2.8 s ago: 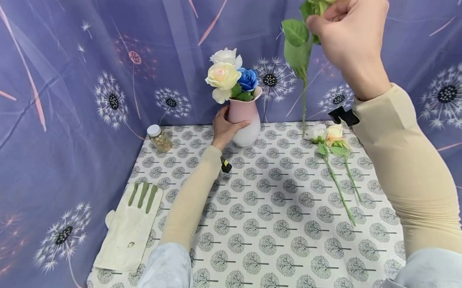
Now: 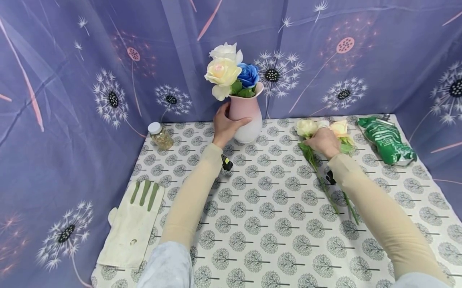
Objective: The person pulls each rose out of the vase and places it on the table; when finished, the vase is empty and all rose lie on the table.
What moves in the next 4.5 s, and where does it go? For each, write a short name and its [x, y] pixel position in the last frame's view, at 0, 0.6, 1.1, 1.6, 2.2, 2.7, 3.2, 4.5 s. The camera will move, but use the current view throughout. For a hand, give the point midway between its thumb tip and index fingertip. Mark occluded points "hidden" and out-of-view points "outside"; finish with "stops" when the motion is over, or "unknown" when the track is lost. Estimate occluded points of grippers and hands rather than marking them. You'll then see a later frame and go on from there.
cream rose with pink center: [222, 72] [222, 72] [222, 72] [222, 72] [222, 72] [222, 72] [220, 70] [231, 43]
right hand: [311, 145] [312, 136] [306, 120] [284, 112] [250, 102] [237, 93] [237, 93] [238, 76]

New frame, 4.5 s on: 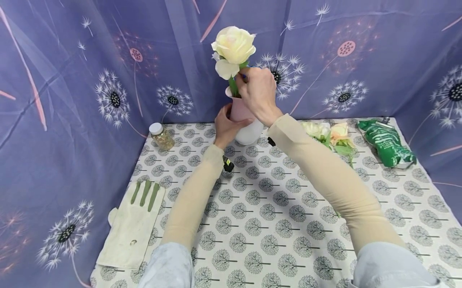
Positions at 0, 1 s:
cream rose with pink center: [234, 45] [260, 6]
right hand: [240, 77] [259, 42]

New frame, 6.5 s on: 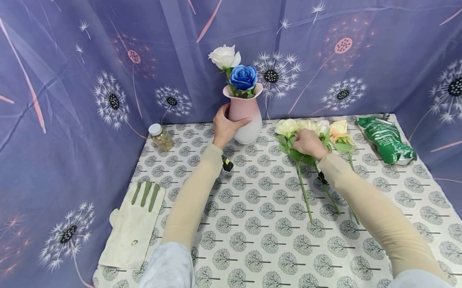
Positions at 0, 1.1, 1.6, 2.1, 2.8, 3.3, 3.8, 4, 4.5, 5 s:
blue rose: [243, 78] [243, 78] [243, 78] [243, 78] [243, 78] [243, 78] [243, 77] [244, 76] [244, 75] [247, 64]
right hand: [299, 147] [299, 152] [298, 144] [293, 132] [262, 110] [250, 94] [254, 93] [255, 93] [255, 92] [254, 81]

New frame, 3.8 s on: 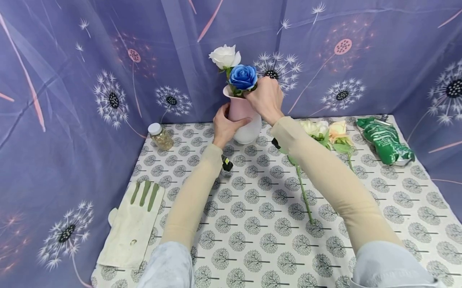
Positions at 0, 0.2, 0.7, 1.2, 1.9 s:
blue rose: [243, 77] [244, 76] [244, 75] [247, 64] [250, 49]
right hand: [254, 94] [256, 93] [255, 93] [254, 82] [259, 69]

